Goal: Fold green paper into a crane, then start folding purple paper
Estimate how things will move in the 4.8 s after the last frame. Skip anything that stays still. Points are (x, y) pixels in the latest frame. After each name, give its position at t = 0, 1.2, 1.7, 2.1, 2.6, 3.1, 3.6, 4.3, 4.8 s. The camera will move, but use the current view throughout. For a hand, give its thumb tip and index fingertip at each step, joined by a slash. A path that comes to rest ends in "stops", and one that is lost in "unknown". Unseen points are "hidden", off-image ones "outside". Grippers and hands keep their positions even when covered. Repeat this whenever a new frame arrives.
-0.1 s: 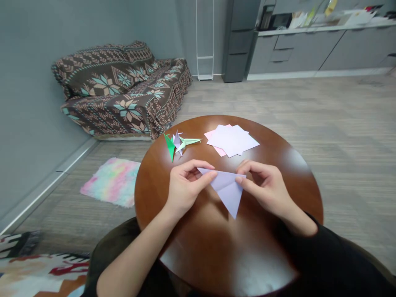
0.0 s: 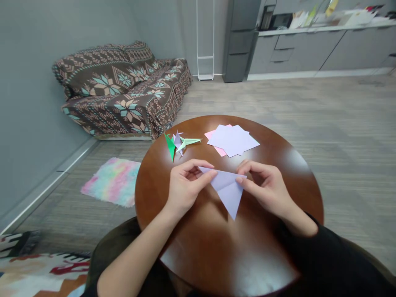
creased purple origami paper: (227, 187) (232, 191) (232, 192) (227, 190) (221, 188) (212, 180) (219, 178) stops
left hand: (217, 173)/(212, 169) (221, 173)/(216, 171) (221, 174)/(216, 171) (217, 171)/(213, 168) (228, 180)/(226, 178) (230, 186)/(224, 186) (220, 183)/(217, 182) (230, 186)/(230, 181) (228, 186)/(227, 181)
right hand: (236, 177)/(241, 183) (227, 181)/(224, 183) (227, 180)/(224, 182) (226, 183)/(226, 187) (227, 183)/(229, 187) (227, 183)/(228, 188) (233, 177)/(235, 182) (230, 187)/(231, 191) (233, 186)/(234, 190)

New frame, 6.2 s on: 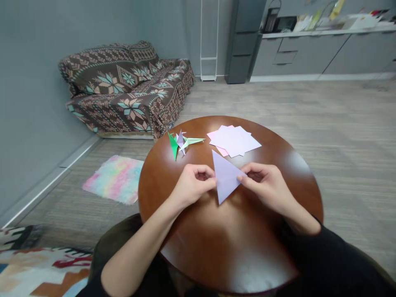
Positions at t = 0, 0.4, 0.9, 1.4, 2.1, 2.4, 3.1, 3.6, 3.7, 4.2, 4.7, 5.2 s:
creased purple origami paper: (226, 177) (225, 176) (228, 180) (220, 170) (224, 179) (223, 180) (225, 179) (223, 177) (223, 179) (223, 172) (224, 170) (220, 168)
left hand: (218, 182)/(216, 183) (225, 181)/(221, 180) (229, 185)/(225, 185) (221, 172)/(213, 178) (227, 184)/(226, 161) (227, 185)/(227, 163) (234, 193)/(232, 164) (218, 170)/(221, 165) (224, 174)/(223, 167) (214, 160)/(214, 161) (212, 160)/(213, 162) (215, 167)/(209, 160)
right hand: (236, 179)/(239, 181) (235, 179)/(237, 182) (234, 185)/(236, 189) (242, 167)/(244, 165) (223, 192)/(229, 177) (223, 192)/(232, 177) (230, 176)/(234, 180) (232, 179)/(241, 180) (231, 180)/(237, 179) (236, 168)/(234, 166) (238, 166)/(236, 171) (237, 167)/(239, 167)

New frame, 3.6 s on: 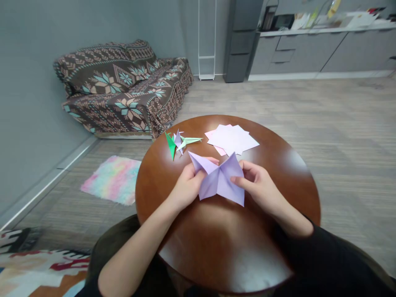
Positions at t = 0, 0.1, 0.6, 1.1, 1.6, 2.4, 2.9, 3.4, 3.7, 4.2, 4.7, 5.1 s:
creased purple origami paper: (220, 177) (220, 178) (220, 171) (221, 170) (217, 167) (222, 170) (227, 173) (231, 181) (234, 179) (215, 171) stops
left hand: (214, 169)/(218, 164) (220, 174)/(220, 167) (210, 160)/(211, 161) (208, 160)/(210, 162) (212, 167)/(206, 159) (208, 162)/(214, 161) (222, 180)/(218, 167) (213, 176)/(218, 171) (207, 173)/(214, 171) (202, 158)/(210, 157) (214, 172)/(205, 151) (214, 173)/(220, 169)
right hand: (229, 179)/(238, 179) (227, 180)/(234, 179) (233, 167)/(232, 166) (235, 165)/(233, 170) (234, 167)/(237, 167) (236, 164)/(237, 165) (239, 165)/(241, 162) (251, 166)/(252, 165) (256, 168)/(256, 173) (246, 172)/(235, 172) (240, 178)/(230, 172) (238, 180)/(229, 172)

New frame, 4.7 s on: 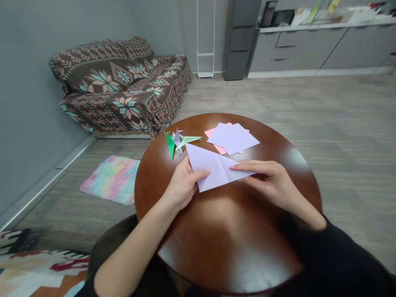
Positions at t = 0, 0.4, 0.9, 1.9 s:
left hand: (214, 171)/(205, 150) (214, 172)/(220, 168) (223, 183)/(224, 170) (209, 161)/(203, 175)

